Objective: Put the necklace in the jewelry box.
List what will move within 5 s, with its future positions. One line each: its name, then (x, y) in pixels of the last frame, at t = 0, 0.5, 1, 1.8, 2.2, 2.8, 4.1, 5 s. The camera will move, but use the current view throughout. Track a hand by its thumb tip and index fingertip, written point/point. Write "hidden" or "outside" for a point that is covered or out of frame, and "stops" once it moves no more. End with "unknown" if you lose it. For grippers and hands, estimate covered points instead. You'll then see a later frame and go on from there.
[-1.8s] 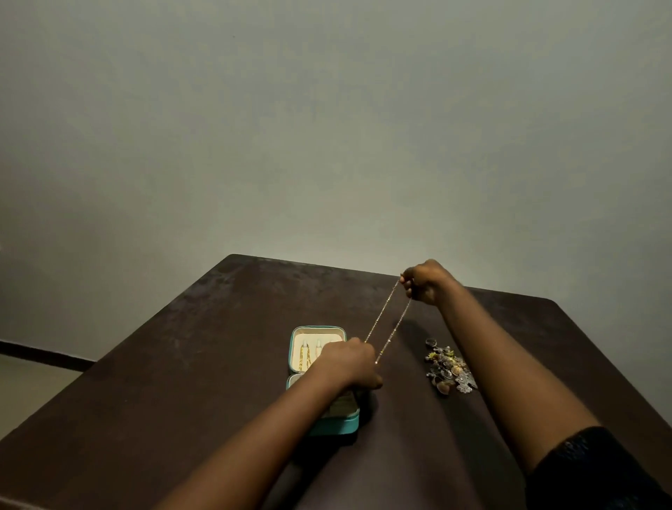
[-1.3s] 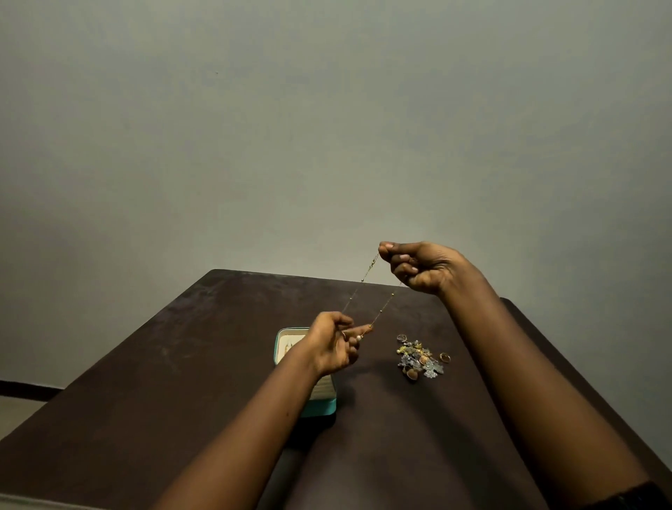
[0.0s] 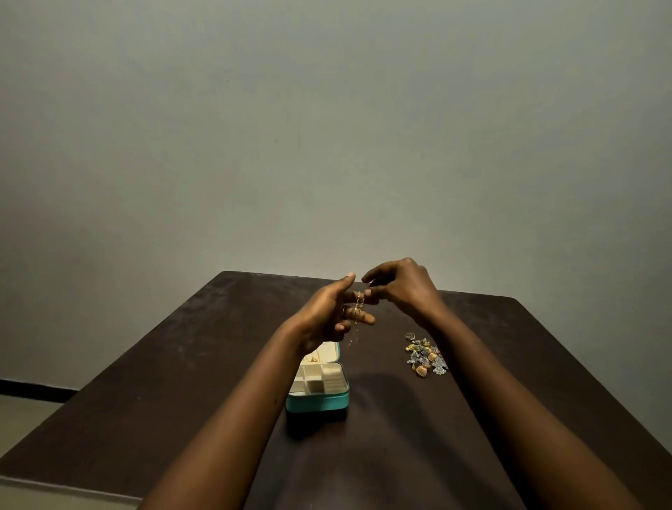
thin gold necklace: (358, 309) (350, 309) (352, 301) (346, 312) (339, 324) (330, 327) (325, 339) (325, 339)
left hand: (353, 274)/(375, 304) (335, 261)/(367, 295) (331, 270)/(341, 294) (339, 285)/(350, 290) (342, 292)/(345, 300) (328, 302)/(336, 310) (314, 323)/(316, 324) (319, 331)/(318, 336)
right hand: (366, 291)/(363, 277) (364, 279)/(352, 290) (369, 292)/(367, 290) (351, 330)/(351, 324) (343, 305)/(339, 293) (345, 321)/(341, 315) (339, 327)/(330, 332) (335, 326)/(335, 326)

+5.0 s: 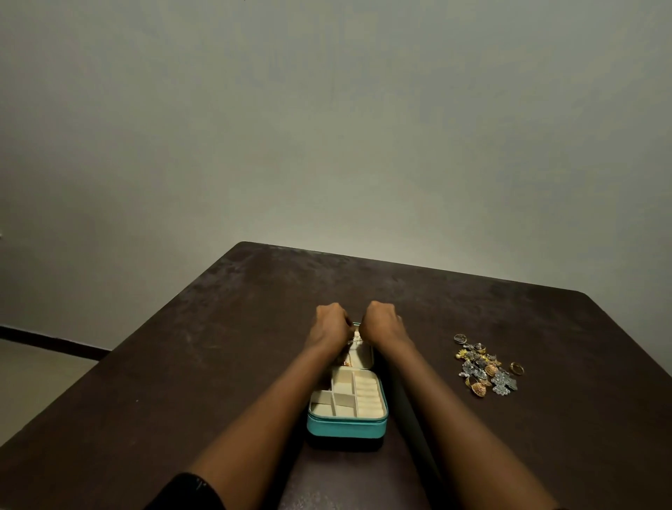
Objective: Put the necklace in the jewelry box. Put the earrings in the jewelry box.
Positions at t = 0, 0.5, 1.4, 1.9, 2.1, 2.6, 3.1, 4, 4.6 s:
thin gold necklace: (356, 336) (359, 345) (362, 356) (362, 351) (371, 339) (402, 332) (396, 333) (400, 339) (400, 337)
teal jewelry box: (349, 384) (349, 384) (349, 384) (345, 383) (360, 372) (390, 368) (389, 365) stops
left hand: (349, 326)/(348, 331) (350, 340)/(354, 337) (316, 327)/(308, 331) (322, 329)/(325, 341) (328, 320)/(328, 321) (361, 318)/(365, 307) (357, 322)/(362, 319) (359, 324)/(365, 317) (352, 324)/(363, 314)
right hand: (369, 322)/(369, 321) (369, 330)/(369, 333) (372, 338)/(369, 334) (376, 356)/(367, 345) (400, 352)/(382, 341) (413, 363)/(403, 347) (418, 347)/(416, 331) (407, 342)/(404, 333) (407, 358)/(404, 348)

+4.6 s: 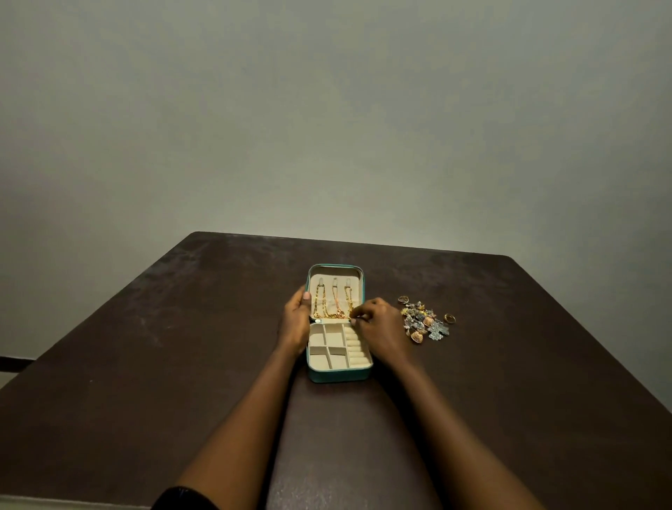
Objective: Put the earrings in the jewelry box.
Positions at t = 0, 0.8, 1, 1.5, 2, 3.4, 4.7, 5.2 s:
gold ring: (449, 319) (451, 318) (449, 319) (434, 305) (352, 320) (353, 330) stops
right hand: (356, 318)/(353, 310) (459, 315)/(457, 311) (447, 319)/(449, 316) (431, 307)/(433, 296) (351, 323)/(351, 314) (354, 329)/(344, 323) (385, 308)/(382, 302) (417, 305)/(418, 303)

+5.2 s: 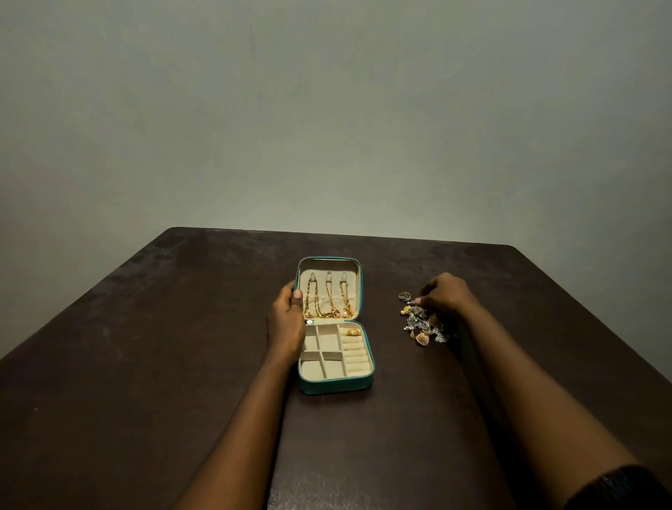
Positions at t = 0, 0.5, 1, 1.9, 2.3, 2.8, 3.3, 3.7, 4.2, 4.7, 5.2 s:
thin ring with gold ornament: (404, 297) (425, 293) (419, 289) (422, 281) (414, 285) (420, 292) (422, 288) (421, 290) (424, 296) (425, 287) (407, 288)
left hand: (294, 289)/(304, 281) (295, 289)/(304, 281) (295, 290)/(303, 281) (295, 289)/(303, 281) (298, 289)/(308, 287) (296, 294)/(293, 283) (413, 296)/(413, 293) (421, 296)/(410, 299) (414, 293)/(417, 294) (408, 296)/(398, 293) (292, 293)/(282, 289)
right hand: (419, 302)/(420, 299) (425, 301)/(422, 298) (424, 291)/(418, 286) (424, 281)/(418, 275) (421, 295)/(413, 283) (420, 300)/(414, 288) (422, 297)/(418, 284) (420, 297)/(417, 286) (426, 297)/(426, 287) (431, 295)/(425, 282) (411, 296)/(404, 285)

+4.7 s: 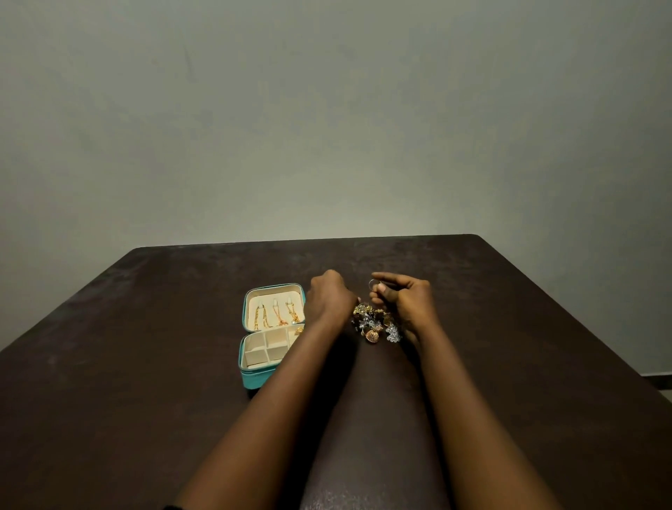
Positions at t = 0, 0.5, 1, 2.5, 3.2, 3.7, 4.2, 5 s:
thin ring with gold ornament: (375, 284) (354, 287) (302, 321) (300, 342) stops
chunky gold ring: hidden hidden hidden hidden hidden (363, 307) (356, 305) (371, 295)
left hand: (356, 295)/(347, 292) (239, 303)/(233, 299) (243, 292)/(240, 281) (244, 293)/(248, 281) stops
right hand: (378, 291)/(373, 279) (355, 294)/(349, 284) (295, 326)/(299, 313) (306, 341)/(309, 335) (324, 318)/(326, 307) (383, 295)/(383, 290) (364, 302)/(361, 303) (374, 292)/(368, 294)

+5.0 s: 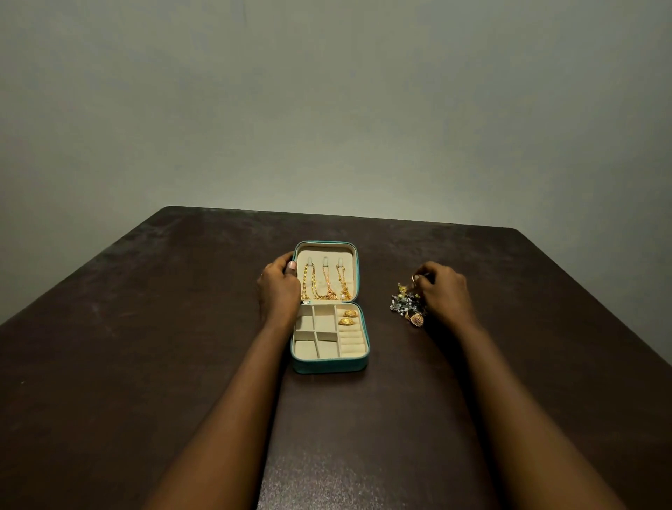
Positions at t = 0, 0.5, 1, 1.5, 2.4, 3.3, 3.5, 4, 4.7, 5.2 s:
chunky gold ring: (416, 279) (393, 277) (364, 295) (354, 297) (354, 294) (343, 320) (344, 320) (346, 325) stops
gold flower earring: (403, 289) (389, 290) hidden hidden hidden (392, 286) stops
right hand: (421, 276)/(413, 277) (389, 274)/(384, 270) (365, 297)/(356, 290) (355, 309)/(348, 296) (359, 297)/(348, 293) (348, 319)/(340, 311) (349, 317)/(342, 308) (350, 324)/(345, 314) (348, 327)/(351, 317) (414, 292)/(415, 286)

